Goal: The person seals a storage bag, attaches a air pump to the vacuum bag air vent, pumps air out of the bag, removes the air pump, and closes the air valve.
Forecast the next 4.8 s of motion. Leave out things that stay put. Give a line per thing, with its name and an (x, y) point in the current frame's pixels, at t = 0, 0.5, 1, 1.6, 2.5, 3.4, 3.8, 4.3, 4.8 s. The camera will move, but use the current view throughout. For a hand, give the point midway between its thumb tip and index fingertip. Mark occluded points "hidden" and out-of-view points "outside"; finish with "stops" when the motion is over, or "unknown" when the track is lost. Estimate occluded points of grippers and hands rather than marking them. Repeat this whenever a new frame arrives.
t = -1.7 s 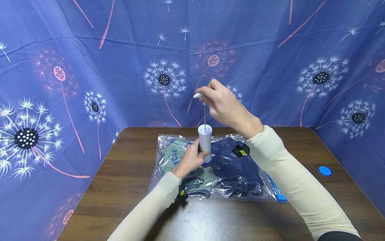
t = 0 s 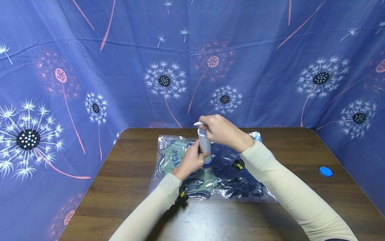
right hand: (205, 128) (206, 129) (205, 129) (203, 130) (204, 119) (203, 129) stops

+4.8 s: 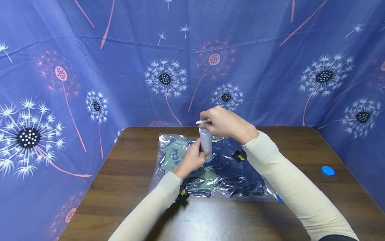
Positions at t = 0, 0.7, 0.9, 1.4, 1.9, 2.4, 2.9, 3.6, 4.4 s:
right hand: (204, 127) (203, 93) (203, 92) (204, 122) (203, 126) (203, 127) (203, 127) (205, 125) (202, 90)

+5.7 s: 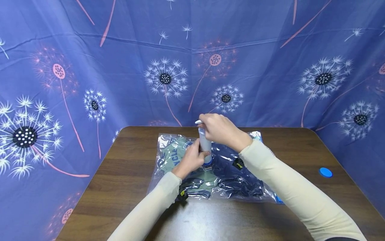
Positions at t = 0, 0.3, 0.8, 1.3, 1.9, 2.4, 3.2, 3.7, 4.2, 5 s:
right hand: (205, 127) (203, 127) (203, 128) (204, 129) (205, 110) (203, 84) (204, 127) stops

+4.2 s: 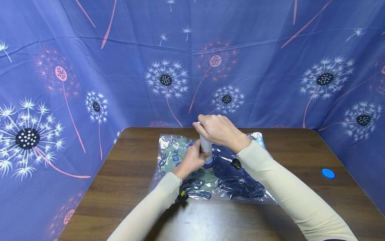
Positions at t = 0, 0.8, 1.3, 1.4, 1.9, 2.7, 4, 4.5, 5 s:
right hand: (203, 128) (204, 128) (207, 129) (208, 127) (206, 99) (205, 121) (206, 129) stops

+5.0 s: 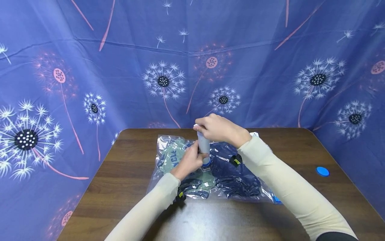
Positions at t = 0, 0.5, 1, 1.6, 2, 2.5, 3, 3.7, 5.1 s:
right hand: (202, 130) (204, 118) (202, 96) (202, 127) (201, 131) (201, 130) (201, 130) (202, 129) (207, 119)

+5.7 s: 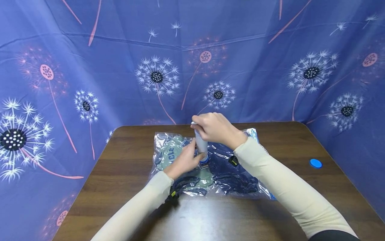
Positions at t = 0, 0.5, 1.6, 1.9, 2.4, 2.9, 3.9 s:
left hand: (207, 148) (189, 167) (193, 174) stops
right hand: (199, 126) (199, 127) (202, 133) (200, 134) (201, 134) (201, 133) (203, 131)

